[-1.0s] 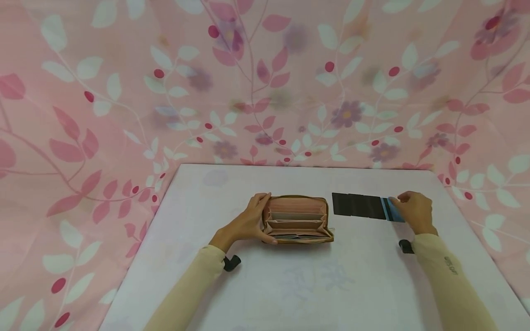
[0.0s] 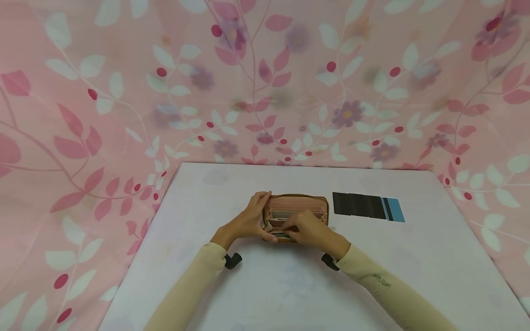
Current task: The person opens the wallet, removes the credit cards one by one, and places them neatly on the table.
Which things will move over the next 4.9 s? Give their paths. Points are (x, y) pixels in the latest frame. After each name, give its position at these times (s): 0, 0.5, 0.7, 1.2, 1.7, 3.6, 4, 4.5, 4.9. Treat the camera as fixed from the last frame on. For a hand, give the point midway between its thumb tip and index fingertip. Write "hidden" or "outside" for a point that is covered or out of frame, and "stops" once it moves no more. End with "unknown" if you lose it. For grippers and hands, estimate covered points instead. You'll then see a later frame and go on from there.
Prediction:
plain black card: hidden hidden hidden hidden (284, 221) (413, 212) stops
right hand: (281, 233) (282, 237) (281, 236) (283, 231) (286, 226) (422, 210) (419, 209) (416, 213) (392, 202)

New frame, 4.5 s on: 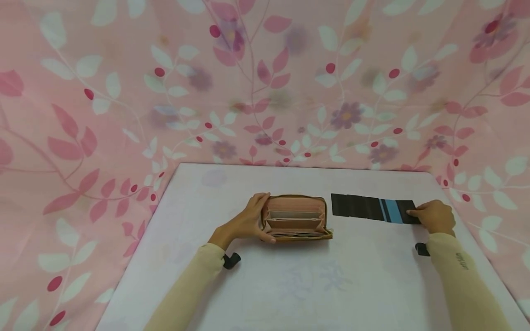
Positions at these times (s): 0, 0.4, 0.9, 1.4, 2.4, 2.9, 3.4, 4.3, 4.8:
black VIP card: hidden hidden hidden hidden hidden (303, 230) (306, 220) (309, 222) (338, 211)
right hand: (414, 214) (391, 204) (316, 220) (307, 238) (310, 236) (315, 231) (315, 219) (317, 218) (346, 212)

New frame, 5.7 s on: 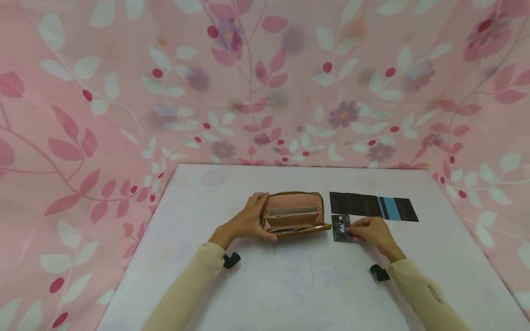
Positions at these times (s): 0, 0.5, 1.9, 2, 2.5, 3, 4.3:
right hand: (348, 229) (347, 232) (283, 234) (284, 234) (285, 234) (285, 233) (286, 217)

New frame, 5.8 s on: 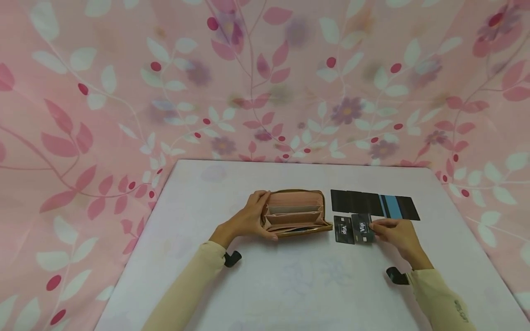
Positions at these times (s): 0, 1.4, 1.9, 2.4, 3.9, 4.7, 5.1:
right hand: (371, 225) (364, 226) (307, 227) (300, 236) (301, 228) (296, 236) (297, 239)

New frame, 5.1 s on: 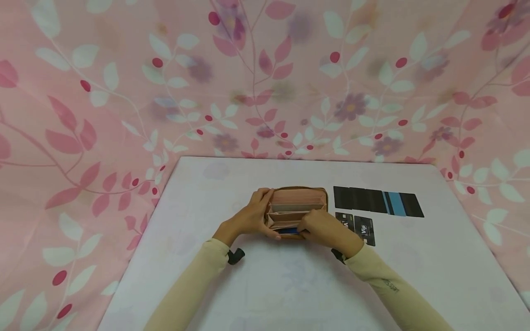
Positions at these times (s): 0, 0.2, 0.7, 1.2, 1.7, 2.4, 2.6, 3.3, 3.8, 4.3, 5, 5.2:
dark blue VIP card: (288, 231) (287, 231) (288, 230) (287, 229) (290, 227) (350, 206) (366, 212) (387, 233) stops
right hand: (300, 237) (301, 233) (300, 228) (297, 229) (303, 225) (360, 210) (376, 215) (398, 237) (394, 237) (392, 238) (306, 222) (297, 231)

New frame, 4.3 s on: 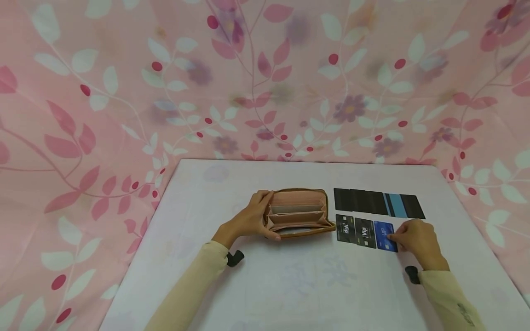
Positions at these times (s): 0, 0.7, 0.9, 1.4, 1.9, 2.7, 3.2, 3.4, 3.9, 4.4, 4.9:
pale card with black stripe: hidden hidden hidden hidden hidden hidden (333, 214) (357, 214) (407, 229) (410, 239) (409, 240)
right hand: (393, 240) (306, 224) (296, 233) (299, 231) (298, 225) (302, 229) (343, 218) (367, 219) (418, 232) (419, 242) (418, 246)

